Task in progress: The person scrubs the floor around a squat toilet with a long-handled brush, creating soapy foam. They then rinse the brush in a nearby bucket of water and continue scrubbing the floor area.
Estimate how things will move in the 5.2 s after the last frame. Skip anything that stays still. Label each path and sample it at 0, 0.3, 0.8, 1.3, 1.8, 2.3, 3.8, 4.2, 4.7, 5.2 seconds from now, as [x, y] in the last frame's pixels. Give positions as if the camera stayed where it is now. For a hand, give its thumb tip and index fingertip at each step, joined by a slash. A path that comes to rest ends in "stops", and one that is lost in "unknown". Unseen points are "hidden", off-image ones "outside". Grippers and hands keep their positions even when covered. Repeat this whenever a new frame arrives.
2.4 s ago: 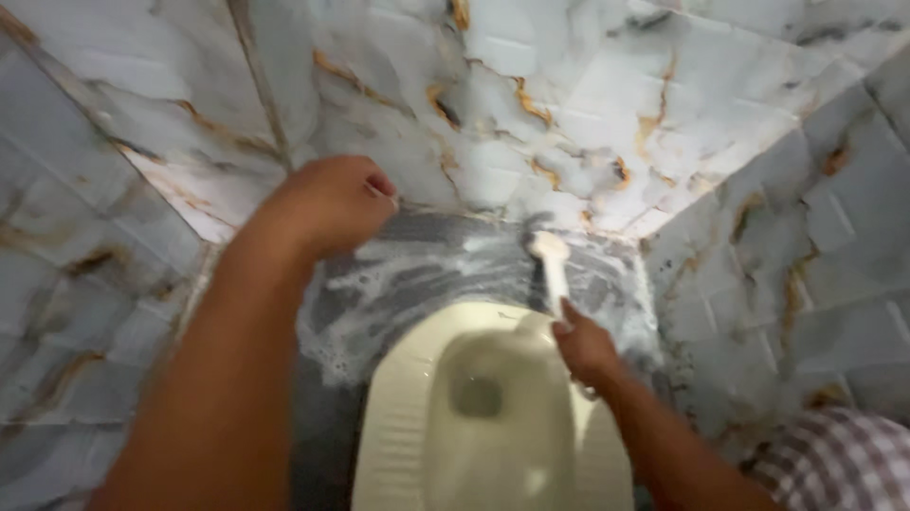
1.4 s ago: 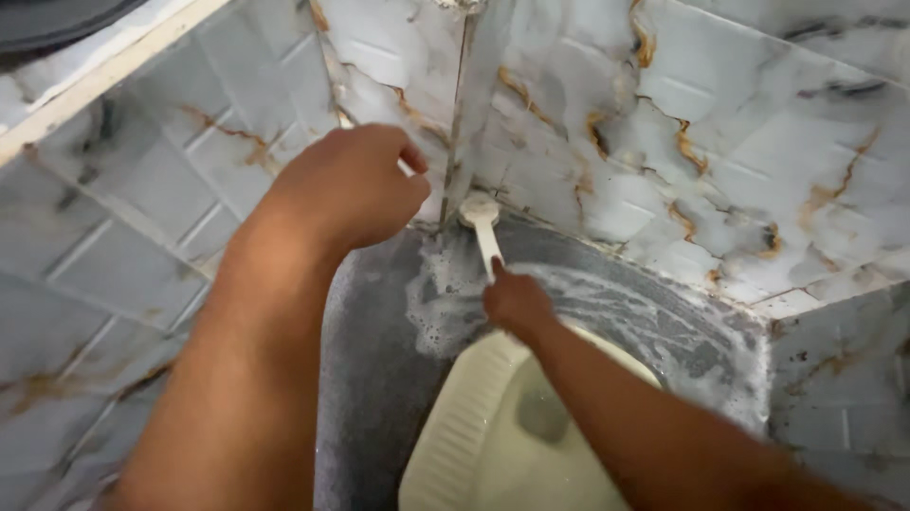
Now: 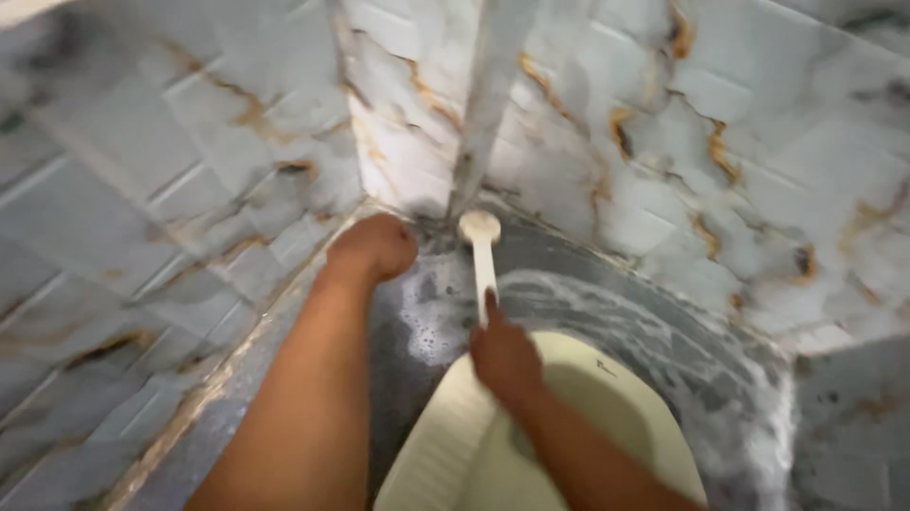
white long-handled scrub brush: [486, 277] [484, 287] [438, 305] [487, 294] [491, 292] [477, 309] [464, 327] [466, 317] [479, 296] [483, 325]
left hand: [403, 246]/[400, 250] [387, 279]/[377, 281] [364, 287]/[356, 293] [402, 273]/[394, 277] [372, 253]/[365, 249] [345, 311]/[341, 308] [323, 366]/[312, 362] [334, 364]/[332, 356] [339, 357]/[330, 355] [340, 353]/[327, 344]
right hand: [479, 337]/[490, 295] [484, 336]/[490, 296] [446, 337]/[444, 292] [501, 340]/[503, 299] [543, 334]/[515, 296] [518, 349]/[500, 307] [510, 363]/[488, 322] [515, 366]/[493, 319] [508, 353]/[496, 306] [533, 385]/[513, 336]

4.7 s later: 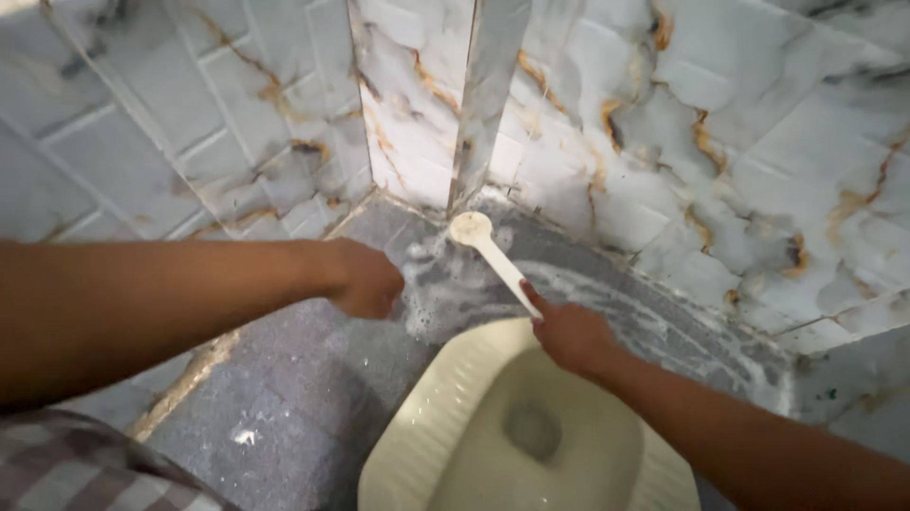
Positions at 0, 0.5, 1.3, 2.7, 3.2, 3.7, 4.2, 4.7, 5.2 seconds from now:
white long-handled scrub brush: [509, 274] [512, 299] [532, 307] [487, 269] [449, 248] [424, 236] [423, 229] [477, 258] [446, 222]
left hand: [382, 308]/[372, 308] [383, 304]/[371, 298] [367, 296]/[371, 289] [360, 278]/[350, 274] [363, 275]/[354, 272] [361, 275]/[356, 272] [364, 270]/[354, 268] stops
right hand: [533, 329]/[524, 285] [555, 357]/[538, 312] [601, 342]/[563, 308] [518, 300]/[495, 264] [483, 280]/[464, 247] [452, 270]/[435, 236] [451, 259]/[432, 225] [506, 296]/[488, 257] [474, 258]/[455, 224]

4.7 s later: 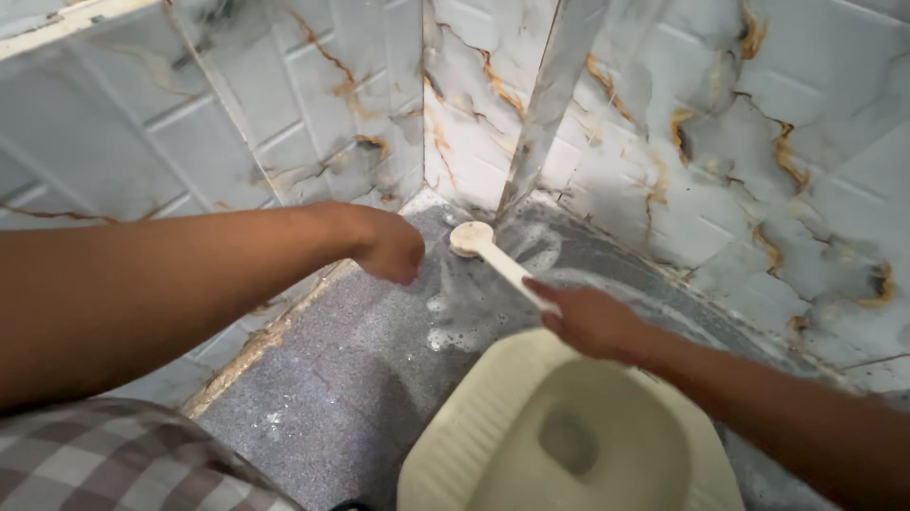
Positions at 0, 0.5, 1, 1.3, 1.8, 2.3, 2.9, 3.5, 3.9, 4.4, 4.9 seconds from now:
white long-handled scrub brush: [515, 274] [485, 236] [468, 237] [538, 276] [485, 243] [474, 238] [475, 242] [441, 280] [473, 266] [482, 269] [484, 244]
left hand: [408, 277]/[398, 274] [405, 279]/[391, 274] [410, 282]/[398, 277] [401, 282]/[389, 278] [401, 284]/[392, 278] [397, 276]/[383, 274] [386, 265]/[381, 267] [376, 274]/[362, 278] [376, 278]/[364, 282] [371, 271]/[359, 275] [366, 270]/[357, 275]
right hand: [543, 314]/[526, 274] [511, 274]/[493, 238] [502, 272]/[483, 239] [575, 314]/[546, 274] [518, 285]/[496, 247] [495, 276]/[476, 236] [481, 285]/[475, 242] [462, 329]/[456, 292] [485, 305]/[480, 274] [492, 311]/[486, 279] [493, 280]/[486, 248]

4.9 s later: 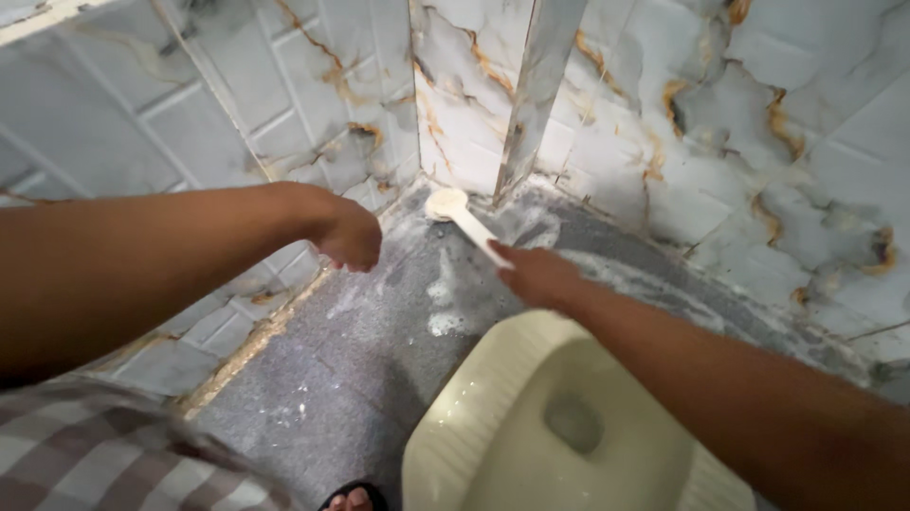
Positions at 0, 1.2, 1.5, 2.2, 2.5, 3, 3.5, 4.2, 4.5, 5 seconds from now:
white long-handled scrub brush: [485, 238] [495, 231] [498, 215] [427, 304] [454, 249] [493, 253] [481, 261] [396, 391] [507, 291] [568, 304]
right hand: [494, 274]/[487, 243] [510, 251]/[498, 225] [513, 240]/[505, 213] [471, 345]/[449, 306] [469, 290]/[461, 254] [506, 293]/[498, 255] [503, 306]/[492, 265] [452, 439]/[426, 392] [524, 347]/[519, 302] [585, 369]/[574, 317]

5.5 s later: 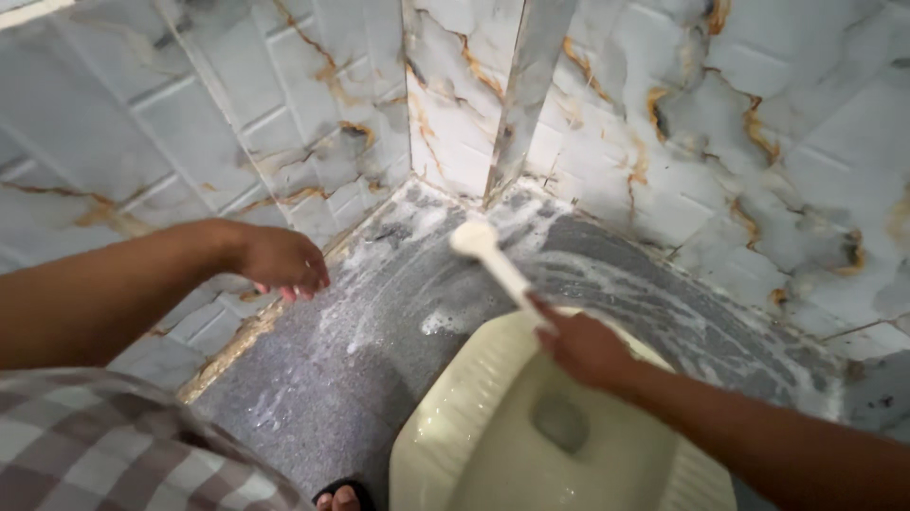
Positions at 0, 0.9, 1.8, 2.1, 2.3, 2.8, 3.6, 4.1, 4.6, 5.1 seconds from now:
white long-handled scrub brush: [513, 281] [444, 252] [449, 243] [423, 254] [409, 261] [434, 299] [486, 317] [533, 273] [530, 275] [499, 325]
left hand: [317, 289]/[326, 287] [311, 290]/[323, 290] [316, 284]/[319, 286] [312, 286]/[319, 288] [307, 290]/[316, 289] [316, 294]/[322, 295] [339, 287]/[351, 285] [337, 287]/[350, 284] [333, 288]/[347, 285] [342, 288]/[353, 285]
right hand: [533, 336]/[524, 292] [461, 293]/[454, 260] [464, 278]/[458, 247] [448, 293]/[438, 260] [443, 295]/[424, 260] [480, 330]/[457, 296] [532, 357]/[507, 317] [562, 307]/[543, 269] [576, 317]/[549, 278] [554, 369]/[523, 327]

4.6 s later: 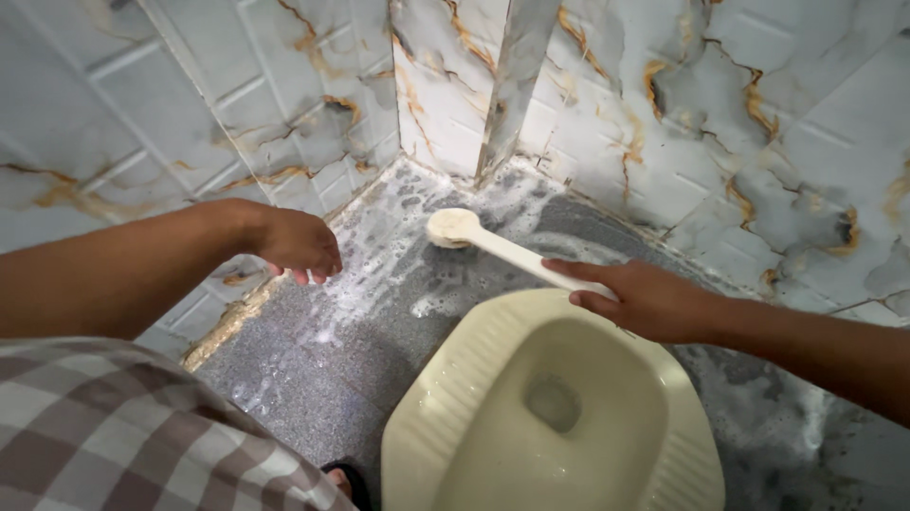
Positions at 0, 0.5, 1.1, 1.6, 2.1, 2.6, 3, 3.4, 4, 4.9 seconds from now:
white long-handled scrub brush: [523, 258] [493, 310] [505, 298] [480, 328] [505, 260] [489, 283] [445, 342] [434, 388] [519, 323] [540, 285]
left hand: [322, 275]/[337, 272] [332, 275]/[342, 272] [337, 272]/[348, 270] stops
right hand: [570, 300]/[543, 262] [548, 353]/[516, 312] [561, 337]/[529, 298] [551, 359]/[506, 322] [546, 296]/[520, 267] [533, 322]/[507, 286] [515, 374]/[480, 339] [516, 406]/[481, 365] [566, 376]/[532, 335] [587, 329]/[556, 289]

